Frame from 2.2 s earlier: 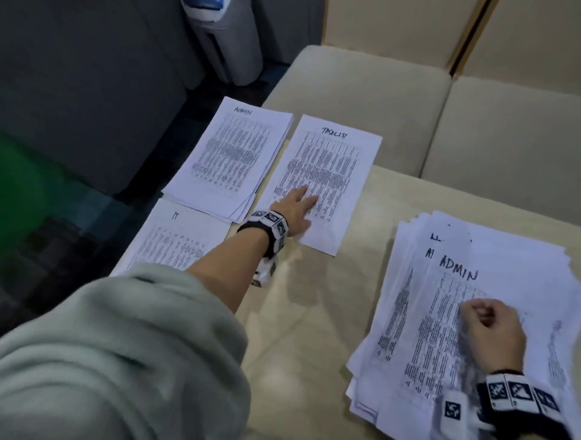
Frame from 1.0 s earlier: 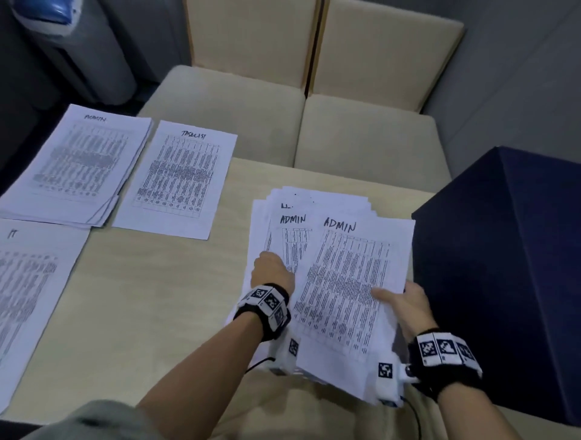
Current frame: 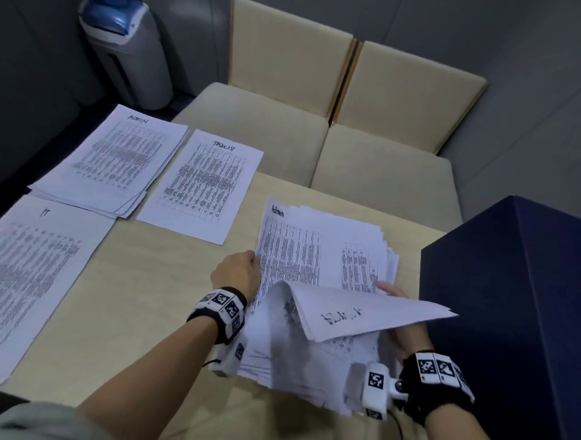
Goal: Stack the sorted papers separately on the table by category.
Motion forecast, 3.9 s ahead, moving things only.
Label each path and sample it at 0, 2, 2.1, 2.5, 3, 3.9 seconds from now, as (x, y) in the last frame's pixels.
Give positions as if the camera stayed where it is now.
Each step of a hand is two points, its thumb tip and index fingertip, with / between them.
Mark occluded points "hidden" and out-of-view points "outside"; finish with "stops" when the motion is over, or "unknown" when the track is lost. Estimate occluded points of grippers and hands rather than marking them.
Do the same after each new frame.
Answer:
bundle of ADMIN sheets: (331, 322) (339, 338) (338, 334) (328, 315) (363, 331) (344, 338)
left hand: (258, 254)/(252, 269) (269, 265)/(250, 281) (270, 263)/(248, 278) (272, 288)/(294, 287) (314, 286)/(297, 269) (290, 285)/(285, 286)

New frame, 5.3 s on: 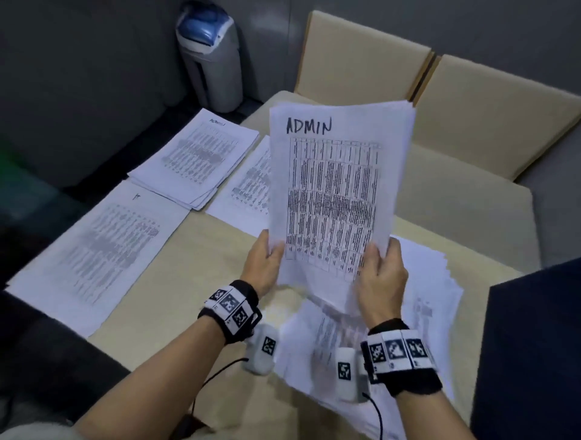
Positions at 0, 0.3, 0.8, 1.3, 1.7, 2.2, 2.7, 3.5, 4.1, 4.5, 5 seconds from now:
bundle of ADMIN sheets: (333, 204) (244, 175) (200, 156) (200, 149) (195, 150) stops
printed sheet marked IT: (372, 318) (372, 318) (372, 318) (372, 318) (356, 327) (384, 323) (349, 293) (120, 251) (122, 240) stops
bundle of ADMIN sheets: hidden hidden hidden hidden hidden (376, 337) (376, 337) (376, 337) (376, 337) (381, 339) (404, 330)
left hand: (282, 242)/(284, 235) (185, 190)/(189, 187) (154, 153)/(159, 153) (185, 151)/(178, 140) (319, 262)/(315, 260) (330, 286)/(322, 282) (308, 263)/(302, 276) (62, 239)/(60, 248) (158, 215)/(146, 210) (328, 289)/(326, 285) (344, 295)/(327, 282)
right hand: (373, 241)/(372, 244) (297, 244)/(295, 253) (275, 267)/(281, 278) (324, 254)/(320, 258) (382, 307)/(434, 329) (433, 330)/(430, 329) (402, 303)/(394, 302) (373, 317)/(377, 326) (376, 328)/(380, 330) (395, 331)/(434, 341) (462, 339)/(451, 350)

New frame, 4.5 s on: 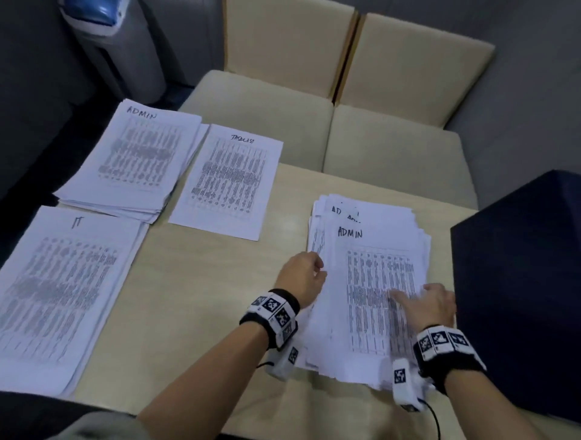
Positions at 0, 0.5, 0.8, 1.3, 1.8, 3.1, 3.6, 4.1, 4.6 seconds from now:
bundle of ADMIN sheets: (379, 302) (398, 288) (409, 297) (396, 302) (399, 330) (396, 306) (410, 301) (398, 308) (391, 301)
left hand: (323, 270)/(319, 266) (337, 271)/(318, 263) (334, 269)/(327, 271) (329, 265)/(349, 268) (340, 280)/(317, 277) (346, 267)/(341, 269) (336, 272)/(329, 271) (332, 261)/(343, 256) (309, 256)/(293, 267)
right hand: (390, 291)/(423, 290) (445, 282)/(438, 294) (437, 296)/(440, 282) (422, 297)/(423, 294) (448, 300)/(450, 287) (433, 298)/(428, 291) (448, 306)/(439, 296) (430, 304)/(425, 294) (427, 303)/(420, 293)

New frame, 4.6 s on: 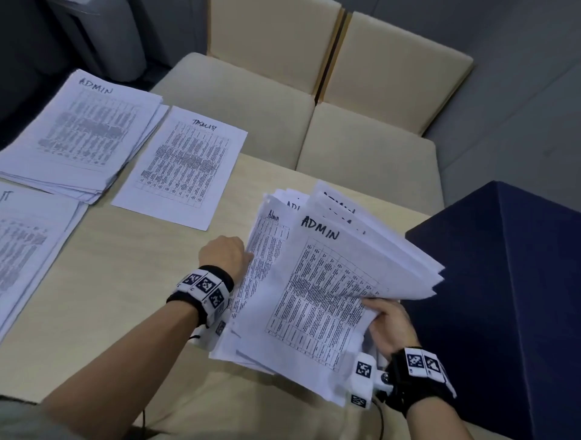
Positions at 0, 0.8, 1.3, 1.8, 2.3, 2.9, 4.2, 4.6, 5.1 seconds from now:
bundle of ADMIN sheets: (325, 299) (326, 309) (318, 306) (327, 313) (325, 314) (318, 313) (384, 181) (373, 224) (380, 250)
single printed sheet marked ADMIN: (294, 205) (294, 205) (294, 205) (294, 205) (294, 205) (328, 204) hidden (303, 206) (303, 206)
left hand: (252, 249)/(235, 260) (253, 252)/(245, 257) (270, 270)/(281, 270) (277, 267)/(254, 250) (296, 199)/(284, 205) (296, 182)/(286, 189) (337, 148)/(321, 120) (311, 242)/(316, 237) (278, 211)/(272, 214)
right hand: (361, 303)/(357, 294) (363, 302)/(363, 295) (355, 295)/(353, 288) (377, 304)/(368, 290) (374, 301)/(375, 291) (356, 292)/(354, 286) (457, 181)/(471, 175) (383, 244)/(393, 239) (401, 254)/(402, 251)

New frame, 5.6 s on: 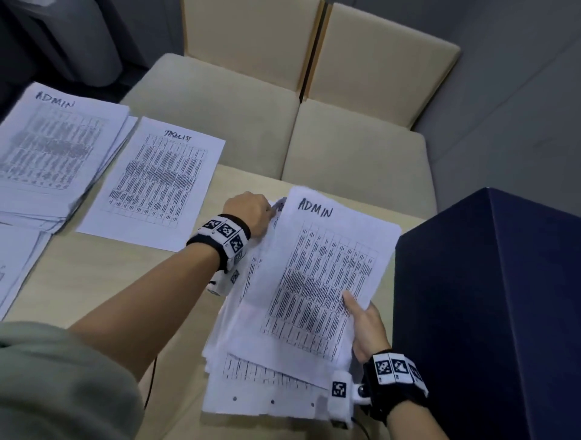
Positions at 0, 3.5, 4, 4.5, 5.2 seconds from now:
bundle of ADMIN sheets: (318, 286) (335, 309) (319, 332) (318, 327) (314, 326)
single printed sheet marked ADMIN: (277, 207) hidden (296, 228) (303, 226) (310, 203)
left hand: (273, 206)/(260, 222) (242, 232)/(246, 235) (270, 232)/(284, 247) (271, 210)/(262, 207) (275, 173)/(275, 183)
right hand: (344, 286)/(346, 282) (364, 325)/(379, 299) unknown

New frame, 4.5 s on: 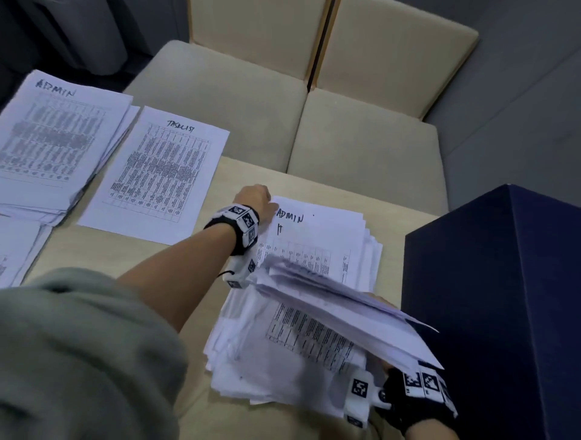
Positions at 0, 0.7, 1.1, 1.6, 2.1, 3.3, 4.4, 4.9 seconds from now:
bundle of ADMIN sheets: (322, 327) (317, 327) (313, 311) (351, 255) (379, 218) outside (51, 150) (36, 152)
single printed sheet marked ADMIN: (309, 221) (317, 198) (298, 97) (330, 107) hidden hidden hidden hidden
left hand: (276, 204)/(267, 201) (280, 166)/(281, 177) outside outside (264, 162)/(269, 136) outside outside (168, 234)/(165, 224)
right hand: (365, 308)/(351, 297) (349, 281)/(340, 278) (366, 286)/(366, 290) (398, 270)/(401, 261) (443, 231)/(435, 226) (130, 314)/(165, 318) (135, 321)/(154, 307) (261, 263)/(271, 271)

